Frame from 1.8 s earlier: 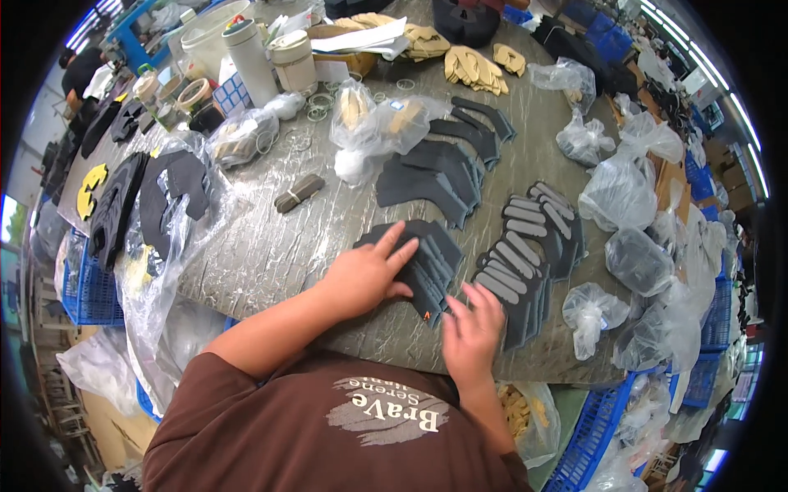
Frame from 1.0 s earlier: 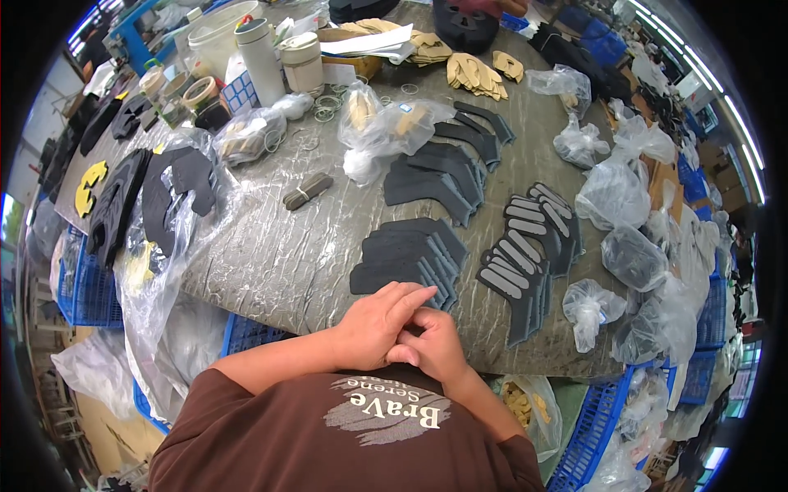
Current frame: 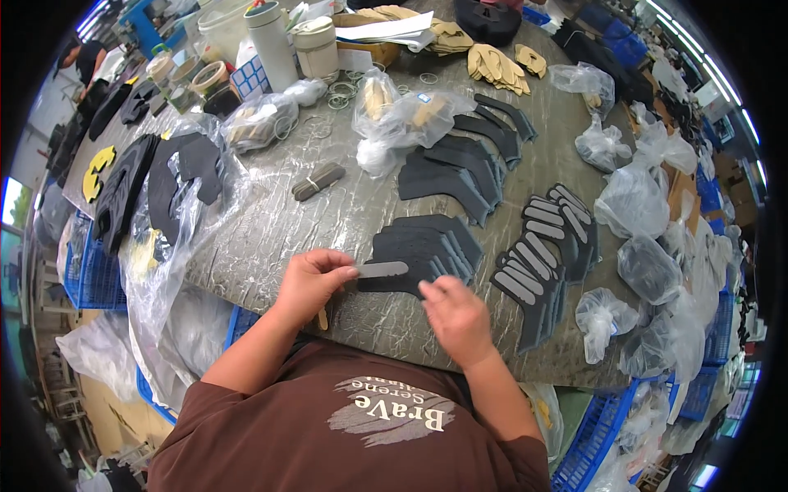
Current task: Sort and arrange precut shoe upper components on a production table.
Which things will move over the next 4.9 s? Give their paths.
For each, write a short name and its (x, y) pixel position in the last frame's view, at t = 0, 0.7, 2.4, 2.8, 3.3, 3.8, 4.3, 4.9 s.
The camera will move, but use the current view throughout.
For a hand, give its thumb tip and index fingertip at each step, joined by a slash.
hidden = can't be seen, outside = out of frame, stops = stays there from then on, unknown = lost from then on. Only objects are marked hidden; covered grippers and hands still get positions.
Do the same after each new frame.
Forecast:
gray adhesive strip: (382, 269) (392, 283) (517, 281) stops
gray adhesive strip: hidden hidden hidden hidden hidden hidden (428, 239) (449, 252)
dark angled shoe piece: (400, 282) (413, 288) (532, 308) stops
left hand: (353, 273)/(352, 270) (369, 281)/(367, 281) (372, 246)/(375, 222) (429, 248)/(427, 205) (419, 258)/(423, 215) (428, 259)/(434, 222) (418, 234)/(426, 224) (428, 263)/(435, 258)
right hand: (437, 302)/(432, 292) (421, 314)/(417, 303) (381, 237)/(381, 228) (415, 232)/(410, 229) (409, 242)/(403, 243) (420, 243)/(424, 248) (430, 244)/(427, 241) (472, 252)/(470, 249)

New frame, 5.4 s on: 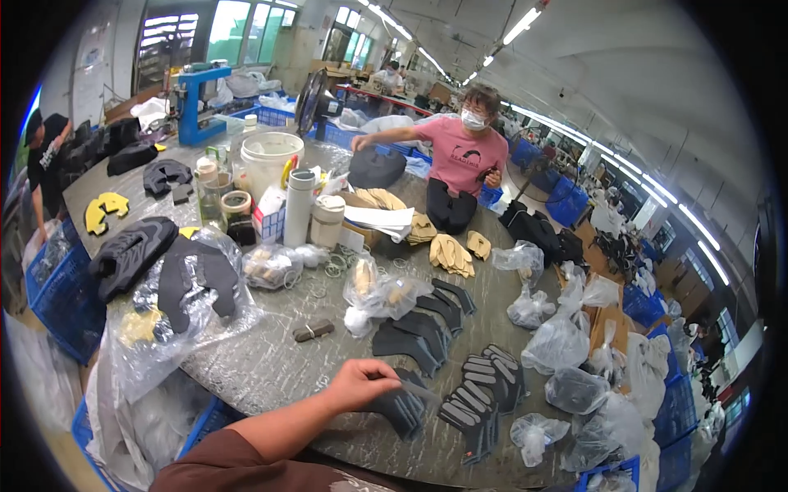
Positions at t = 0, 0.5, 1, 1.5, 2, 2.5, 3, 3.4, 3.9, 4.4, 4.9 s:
gray adhesive strip: (420, 391) (328, 348) (352, 412) (351, 419) (350, 418) (430, 421) (452, 413) stops
gray adhesive strip: hidden hidden hidden hidden hidden hidden hidden hidden (387, 416) (358, 422) (361, 424)
dark angled shoe piece: hidden (371, 398) (372, 424) (370, 426) (366, 425) (453, 429) (471, 426) stops
dark angled shoe piece: hidden hidden (389, 404) (389, 404) (389, 404) (389, 404) (389, 404) (389, 404) (389, 404) (379, 429) (375, 432)
left hand: (394, 385)/(393, 384) (302, 352)/(301, 351) (327, 407)/(326, 408) (326, 415)/(325, 415) (326, 414)/(323, 412) (355, 423)/(357, 412) (393, 475)/(403, 411) (395, 472)/(407, 412) (357, 430)/(354, 426) (329, 416)/(326, 417) (333, 421)/(328, 422)
right hand: outside (372, 436)/(390, 396) (373, 450)/(376, 434) (372, 449)/(374, 438) (373, 450)/(373, 443) (443, 435)/(450, 424) (372, 447)/(369, 444) (372, 448)/(369, 449) (419, 427)/(423, 429) (372, 454)/(371, 446) (372, 454)/(371, 446)

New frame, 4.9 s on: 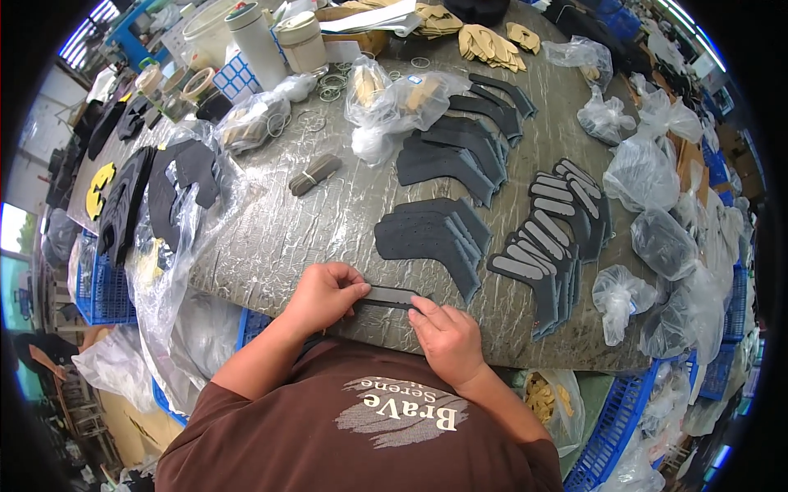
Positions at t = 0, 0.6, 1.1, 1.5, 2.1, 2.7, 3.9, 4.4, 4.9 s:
gray adhesive strip: (390, 295) (403, 300) (519, 279) stops
gray adhesive strip: hidden hidden hidden hidden hidden hidden (429, 344) (400, 284) (399, 284)
dark angled shoe piece: (410, 305) (435, 310) (544, 300) stops
dark angled shoe piece: hidden hidden (424, 283) (403, 284) (403, 284) (403, 284) (403, 284) (431, 291) (421, 293)
left hand: (364, 289)/(360, 291) (368, 298)/(361, 293) (393, 303)/(402, 274) (423, 384)/(444, 289) (423, 384)/(439, 282) (405, 333)/(432, 269) (409, 332)/(415, 321) (370, 280)/(369, 278) (375, 282)/(371, 281)
right hand: (418, 326)/(415, 316) (426, 316)/(433, 307) (490, 321)/(490, 311) (401, 334)/(399, 333) (403, 330)/(400, 327) (407, 319)/(403, 321) (437, 307)/(432, 307) (425, 316)/(424, 307) (427, 317)/(425, 307)

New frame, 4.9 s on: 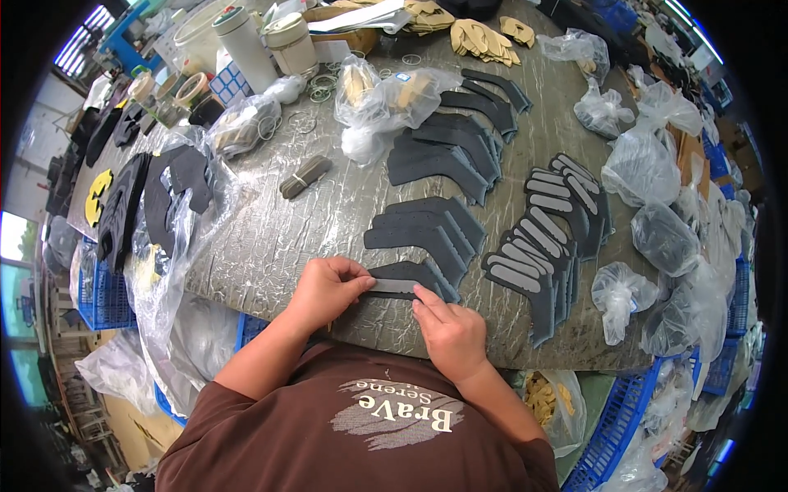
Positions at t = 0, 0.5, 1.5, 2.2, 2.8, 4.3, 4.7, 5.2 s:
gray adhesive strip: (393, 285) (401, 286) (515, 270) (515, 270) (515, 270) (515, 270) hidden hidden
gray adhesive strip: hidden hidden hidden (423, 349) (383, 271) (483, 274) (500, 277) (500, 277)
dark angled shoe piece: (412, 295) (424, 296) (539, 296) (539, 296) (539, 296) hidden hidden hidden
dark angled shoe piece: (422, 271) (422, 271) (422, 271) (422, 271) (420, 278) (516, 287) (528, 295) (528, 295)
dark angled shoe piece: hidden hidden hidden hidden hidden (429, 238) (422, 296) (367, 288)
dark angled shoe piece: hidden hidden hidden hidden hidden (446, 207) (431, 244) (432, 247)
left hand: (369, 283)/(365, 282) (369, 283)/(365, 281) (427, 380)/(445, 283) (405, 325)/(417, 317) (355, 271)/(354, 271) (403, 252)/(413, 219) (418, 335)/(420, 271) (418, 398)/(444, 278)
right hand: (422, 318)/(420, 309) (426, 312)/(432, 300) (404, 327)/(403, 328) (428, 313)/(422, 309) (417, 310)/(416, 293) (510, 297)/(521, 280) (440, 323)/(439, 313) (398, 334)/(397, 334)

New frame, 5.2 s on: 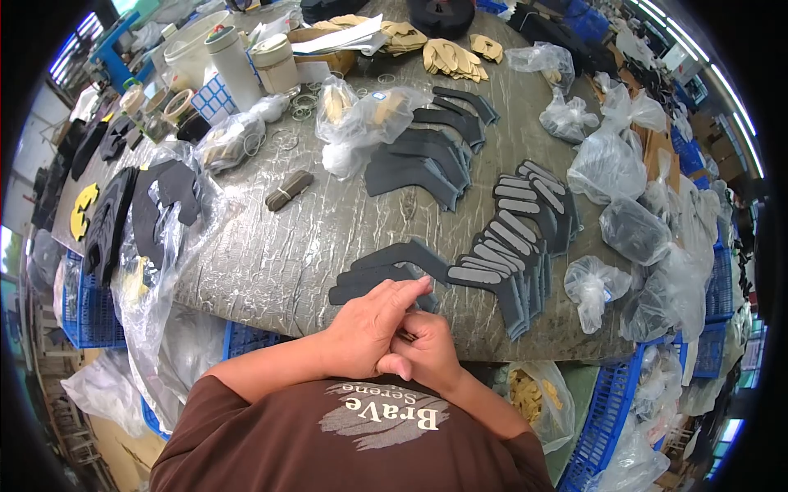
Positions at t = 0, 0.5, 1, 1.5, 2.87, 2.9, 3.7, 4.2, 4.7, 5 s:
gray adhesive strip: hidden (403, 350) (364, 291) (364, 293) (486, 259) stops
gray adhesive strip: hidden hidden hidden hidden hidden hidden hidden (389, 329) (408, 293) (395, 275)
dark angled shoe piece: (351, 293) (370, 295) (389, 298) (384, 300) (507, 282) stops
left hand: (406, 391)/(423, 277) (396, 325)/(402, 305) (334, 292)/(333, 293) (338, 295)/(336, 296) (421, 337)/(425, 271) (424, 342)/(430, 271) (419, 362)/(429, 269) (394, 299)/(418, 289) (386, 285)/(387, 284) (375, 276)/(378, 275)
right hand: (383, 334)/(382, 335) (405, 319)/(402, 323) (397, 315)/(398, 303) (394, 319)/(394, 312) (382, 324)/(385, 311) (382, 324)/(386, 310) (385, 326)/(381, 317) (392, 304)/(385, 295) (534, 311)/(534, 311) (547, 375)/(549, 374)

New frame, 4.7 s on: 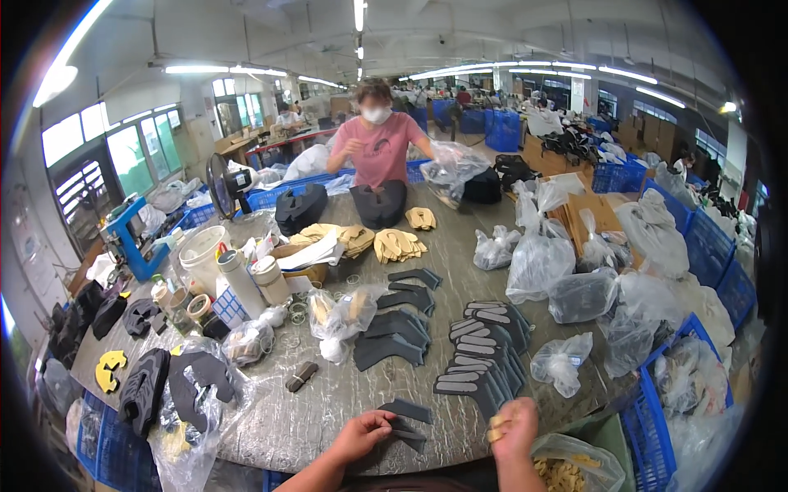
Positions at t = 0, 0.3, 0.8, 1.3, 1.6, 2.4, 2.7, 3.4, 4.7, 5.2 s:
gray adhesive strip: (409, 434) (392, 422) (340, 406) (374, 435) (374, 432) (420, 412) (465, 374) (456, 367) (456, 367) hidden
dark angled shoe piece: (401, 428) (401, 428) (401, 428) (392, 433) (392, 433) (444, 411) (481, 373) (467, 366) (467, 366) hidden
bunch of dark shoe pieces: (414, 288) (414, 288) (414, 288) (414, 288) (414, 288) (414, 288) (414, 288) (416, 291) (412, 326) (387, 340)
left hand: (390, 433)/(390, 431) (378, 427)/(380, 425) (318, 422)/(318, 419) (355, 443)/(354, 443) (356, 444)/(355, 445) (372, 439)/(365, 423) (373, 427)/(371, 413) (413, 289)/(404, 270) (389, 346)/(386, 324) (344, 378)/(339, 361)
right hand: (518, 407)/(518, 407) (575, 450)/(578, 448) (443, 438)/(437, 426) (409, 461)/(401, 449) (408, 461)/(401, 449) (455, 427)/(454, 411) (494, 384)/(491, 364) (451, 402)/(455, 381) (459, 387)/(462, 374) (385, 361)/(394, 331)

